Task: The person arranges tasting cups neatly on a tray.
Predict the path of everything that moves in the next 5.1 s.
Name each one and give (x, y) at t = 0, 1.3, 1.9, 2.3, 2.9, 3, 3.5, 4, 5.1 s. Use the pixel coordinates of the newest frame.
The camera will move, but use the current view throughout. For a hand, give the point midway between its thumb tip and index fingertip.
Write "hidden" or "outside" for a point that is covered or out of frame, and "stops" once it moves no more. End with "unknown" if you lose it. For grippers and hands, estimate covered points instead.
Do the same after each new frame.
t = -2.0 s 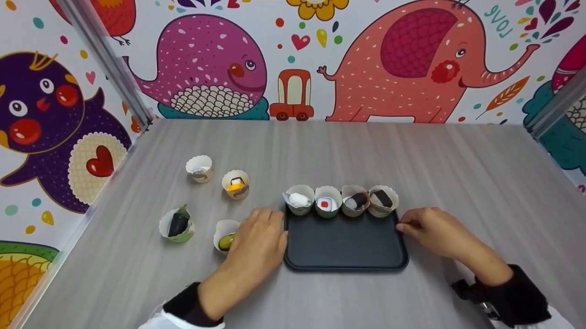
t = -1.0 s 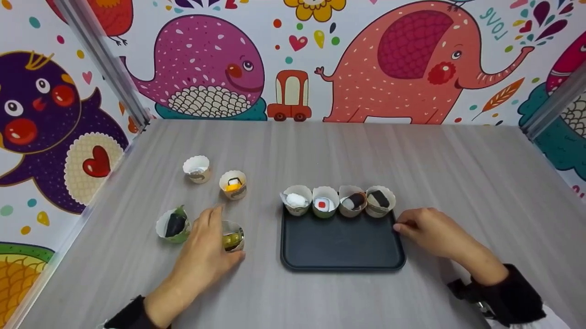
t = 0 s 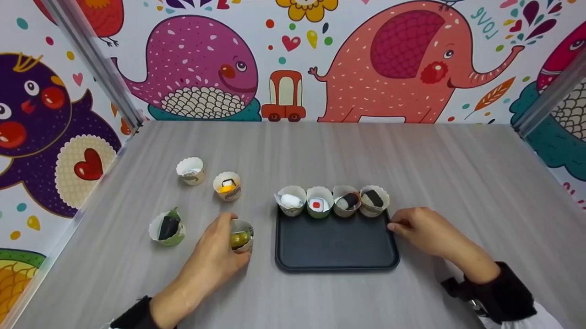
paper cup with yellow-green sushi: (239, 237) (317, 226) (357, 226) (379, 228) (385, 234) stops
left hand: (242, 240) (318, 229) (356, 232) (375, 233) (382, 240) (383, 240) (380, 239) (366, 235) (264, 202)

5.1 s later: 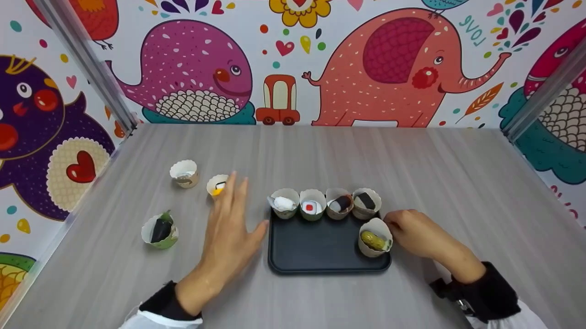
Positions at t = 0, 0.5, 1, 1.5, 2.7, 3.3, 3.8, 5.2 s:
paper cup with orange sushi: (218, 187) (218, 187) (223, 188) (224, 187) (225, 183) (236, 186) (259, 202) (345, 232)
left hand: (256, 205) (229, 188) (222, 187) (224, 187) (227, 187) (239, 191) (265, 205) (343, 235)

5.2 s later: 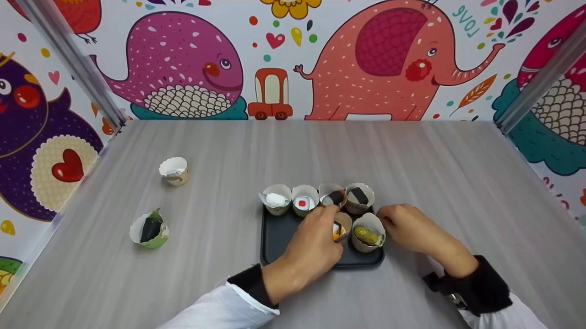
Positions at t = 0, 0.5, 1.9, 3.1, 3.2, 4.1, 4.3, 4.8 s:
left hand: (336, 231) (337, 237) (314, 235) (192, 226) (180, 224) (154, 229) (155, 231) (159, 230)

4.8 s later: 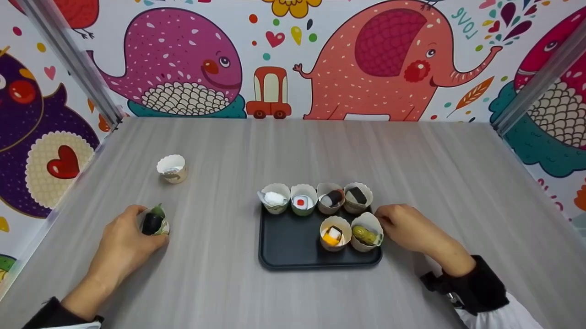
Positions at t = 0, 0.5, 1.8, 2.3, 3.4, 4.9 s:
green paper cup with black seaweed roll: (153, 222) (167, 217) (231, 214) (253, 214) (302, 227) (305, 236)
left hand: (156, 228) (172, 220) (236, 219) (258, 219) (304, 233) (304, 244)

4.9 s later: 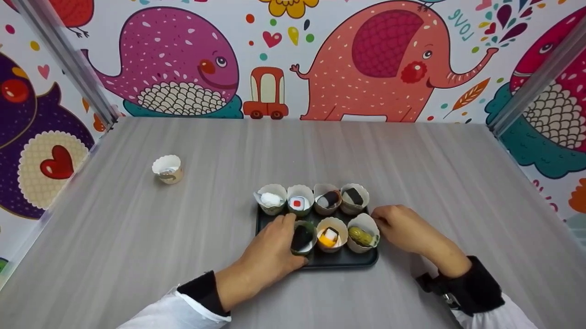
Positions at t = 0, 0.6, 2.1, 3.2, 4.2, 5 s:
white paper cup with round sushi roll: (167, 169) (167, 169) (167, 169) (169, 166) (171, 162) (190, 172)
left hand: (300, 246) (272, 239) (178, 173) (172, 171) (173, 164) (197, 174)

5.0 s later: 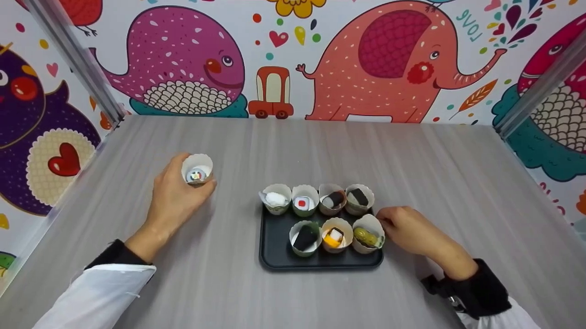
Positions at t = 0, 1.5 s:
white paper cup with round sushi roll: (197, 171) (272, 228)
left hand: (203, 173) (278, 230)

